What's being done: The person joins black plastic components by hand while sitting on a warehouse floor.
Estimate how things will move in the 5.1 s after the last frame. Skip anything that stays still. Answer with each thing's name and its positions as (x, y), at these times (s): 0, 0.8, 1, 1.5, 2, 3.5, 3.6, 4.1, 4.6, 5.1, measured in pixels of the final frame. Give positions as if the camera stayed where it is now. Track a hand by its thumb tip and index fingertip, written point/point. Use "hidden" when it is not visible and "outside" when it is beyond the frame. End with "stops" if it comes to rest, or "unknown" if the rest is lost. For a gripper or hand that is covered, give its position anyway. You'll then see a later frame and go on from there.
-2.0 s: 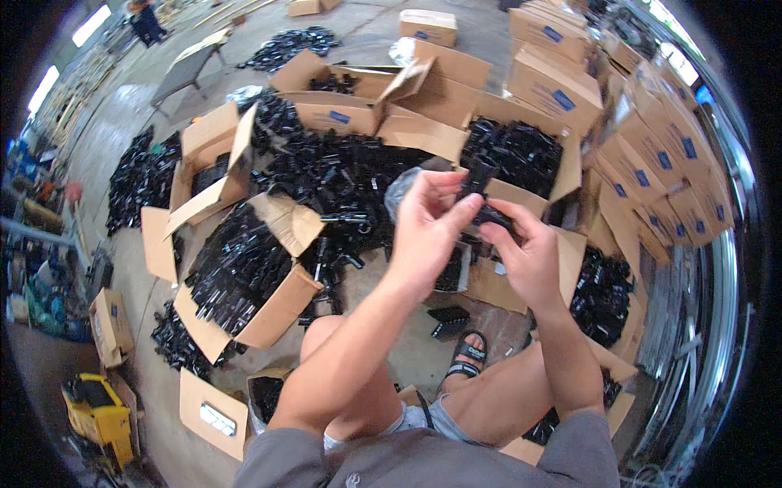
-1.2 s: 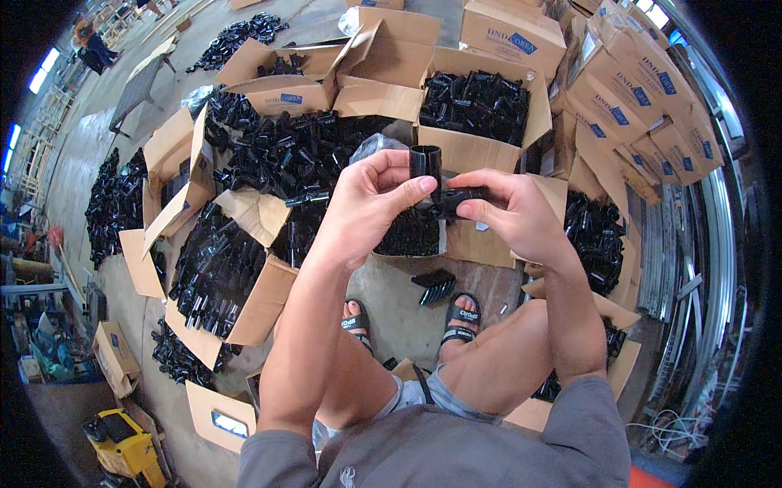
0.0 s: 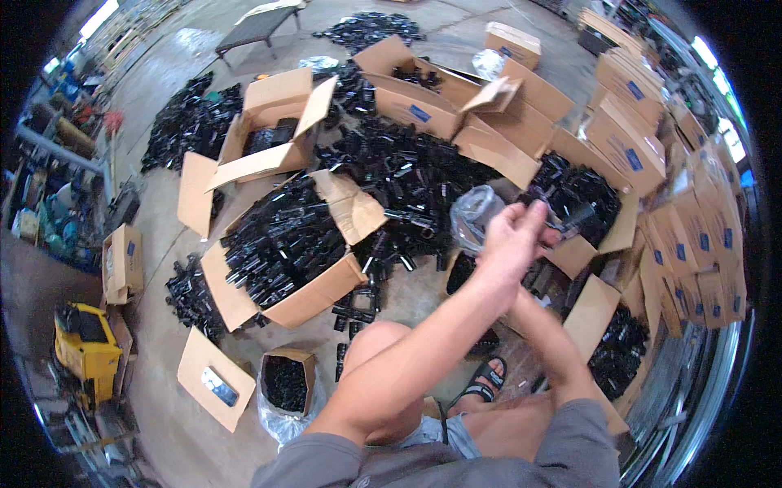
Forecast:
black angled pipe joint assembly: (556, 220) (574, 250) (581, 256) (589, 268) (595, 286) (591, 276) (590, 271) (565, 281) (533, 226) (536, 235)
left hand: (534, 203)/(539, 214) (559, 230)/(566, 227) (571, 241)/(575, 231) (585, 258)/(585, 232) (600, 305)/(590, 249) (592, 298)/(589, 255) (584, 286)/(584, 249) (566, 267)/(562, 248) (523, 212)/(526, 220) (507, 203)/(520, 222)
right hand: (483, 266)/(487, 265) (595, 269)/(598, 264) (596, 273)/(597, 270) (598, 287)/(600, 283) (610, 307)/(605, 297) (607, 295)/(603, 282) (606, 289)/(598, 273) (578, 271)/(569, 261) (500, 238)/(503, 235) (485, 288)/(489, 285)

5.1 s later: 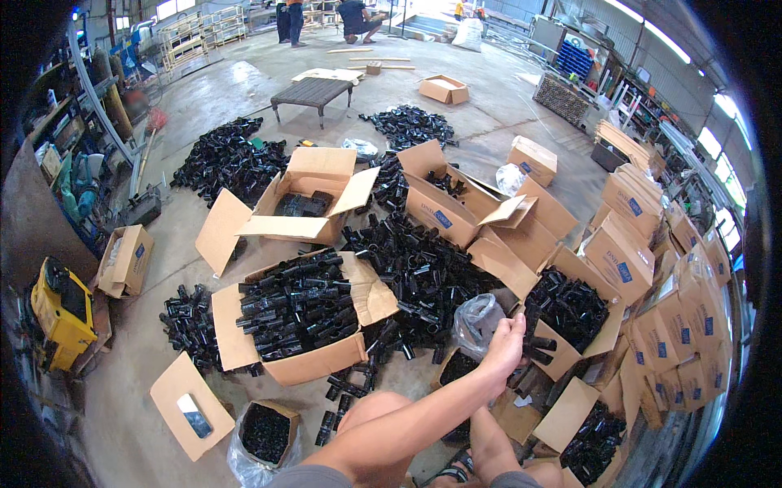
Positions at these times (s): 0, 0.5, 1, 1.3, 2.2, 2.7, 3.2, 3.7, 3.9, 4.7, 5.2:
black angled pipe joint assembly: (534, 338) (534, 339) (531, 335) (555, 357) (557, 355) stops
left hand: (516, 311)/(523, 327) (519, 313)/(527, 329) (521, 308)/(525, 322) (553, 343)/(551, 337) (558, 354)/(553, 342) stops
right hand: (475, 385)/(479, 382) (479, 385)/(481, 382) (538, 330)/(540, 328) (564, 357)/(566, 351) (559, 360)/(559, 353) stops

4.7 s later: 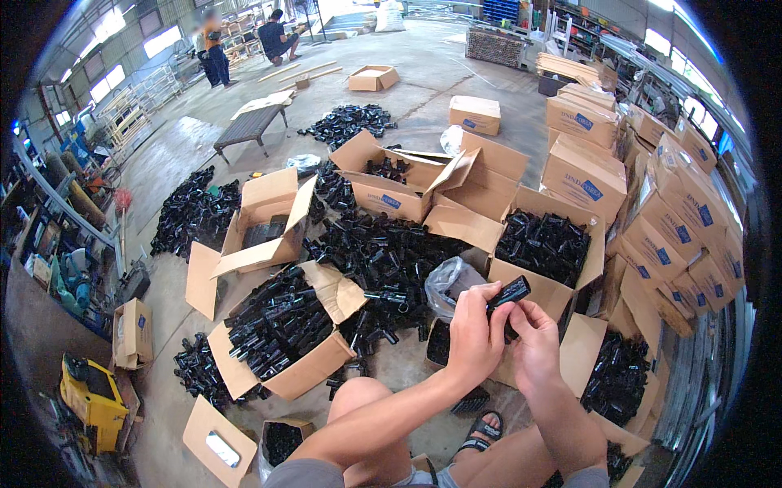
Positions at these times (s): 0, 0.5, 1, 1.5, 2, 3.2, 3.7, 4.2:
right hand: (515, 307)/(510, 301) (513, 310)/(510, 299) (513, 307)/(506, 301) (512, 305)/(506, 301) (510, 306)/(507, 297) (511, 306)/(507, 298) (514, 304)/(505, 300) (505, 318)/(492, 304)

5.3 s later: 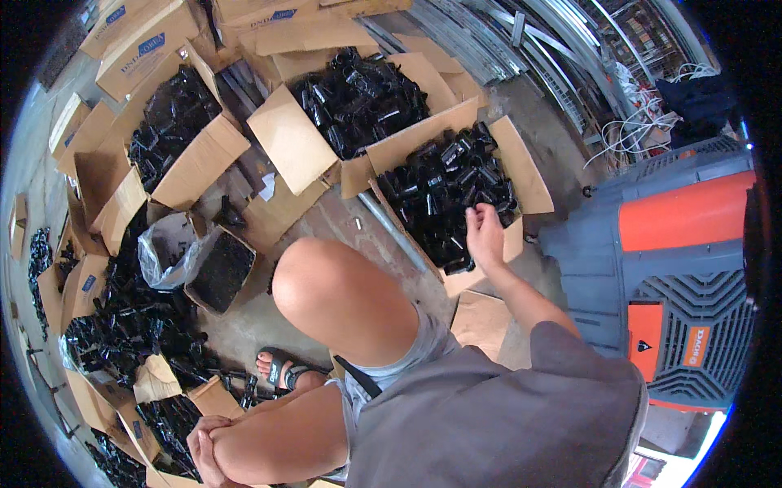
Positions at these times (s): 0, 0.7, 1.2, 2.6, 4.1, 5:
black pipe joint piece: hidden (451, 320) (502, 279) hidden (220, 264) (103, 314)
black pipe joint piece: hidden hidden hidden hidden (207, 181) (83, 290)
left hand: (200, 430)/(218, 429) (203, 426)/(225, 430) (197, 421)/(217, 422) (274, 296)/(272, 300) (213, 276)/(215, 259) (93, 307)/(91, 289)
right hand: (470, 212)/(479, 208) (442, 322)/(466, 310) (492, 273)/(508, 272) (275, 236)/(273, 227) (230, 175)/(212, 172) (102, 299)/(99, 273)

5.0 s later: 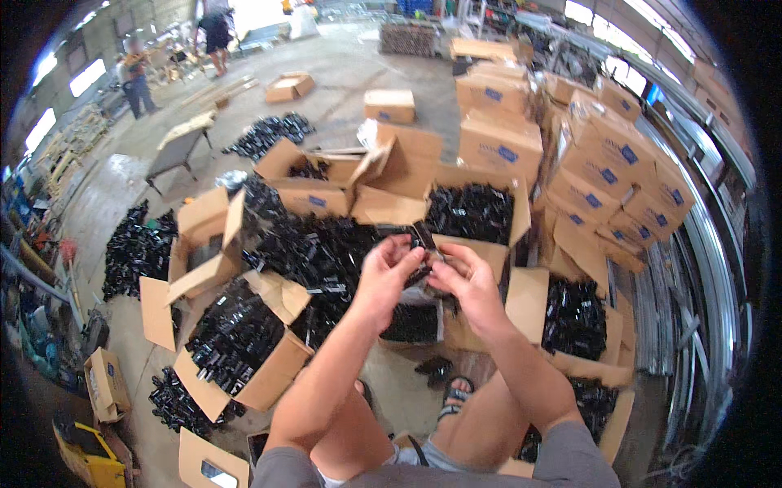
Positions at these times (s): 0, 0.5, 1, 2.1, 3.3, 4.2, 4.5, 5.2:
black pipe joint piece: (409, 260) (429, 277) (429, 277) (419, 255) (356, 230) (352, 231) (385, 237) (407, 247)
black pipe joint piece: (424, 239) (427, 254) (429, 252) (455, 259) (392, 224) (380, 216) (414, 227) (447, 244)
small black bolt: hidden hidden hidden hidden hidden (413, 233) (436, 238) hidden
left hand: (418, 252)/(416, 242) (436, 288)/(437, 275) (432, 289)/(432, 279) (431, 261)/(430, 252) (366, 230)/(370, 229) (346, 230)/(359, 224) (378, 237)/(393, 229) (414, 251)/(411, 232)
right hand: (437, 262)/(438, 248) (449, 272)/(446, 258) (450, 270)/(447, 256) (454, 263)/(453, 253) (404, 298)/(402, 297) (418, 245)/(417, 237) (445, 249)/(446, 240) (454, 255)/(452, 250)

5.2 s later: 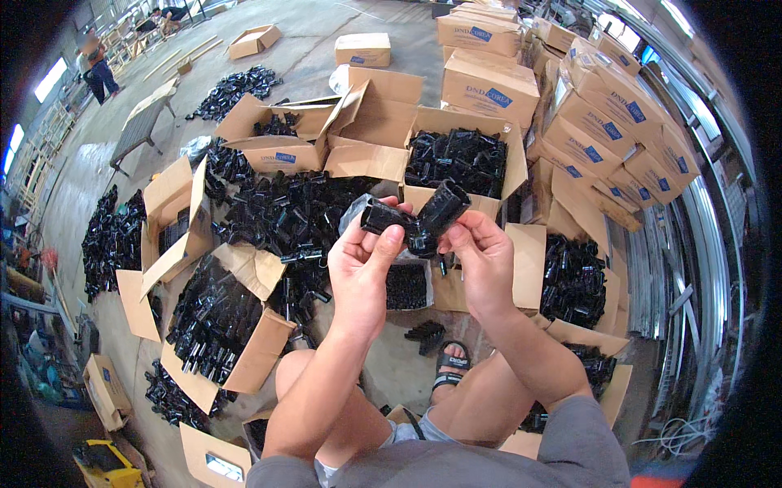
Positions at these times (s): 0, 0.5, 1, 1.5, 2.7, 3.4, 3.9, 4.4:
black pipe joint piece: (387, 221) (386, 223) (431, 243) (413, 269) (394, 241) (391, 234) (424, 256) (419, 251)
black pipe joint piece: (440, 213) (443, 216) (440, 213) (412, 223) (366, 206) (362, 199) (404, 217) (403, 215)
left hand: (397, 227)/(391, 200) (403, 233)/(392, 199) (434, 261)/(418, 218) (396, 231)/(410, 232) (364, 216)/(362, 220) (364, 208)/(357, 210) (404, 231)/(389, 231) (406, 231)/(392, 228)
right hand: (448, 227)/(446, 220) (454, 226)/(451, 219) (448, 221)/(434, 222) (433, 206)/(424, 204) (408, 297)/(410, 296) (411, 213)/(411, 209) (414, 236)/(418, 227) (417, 240)/(420, 227)

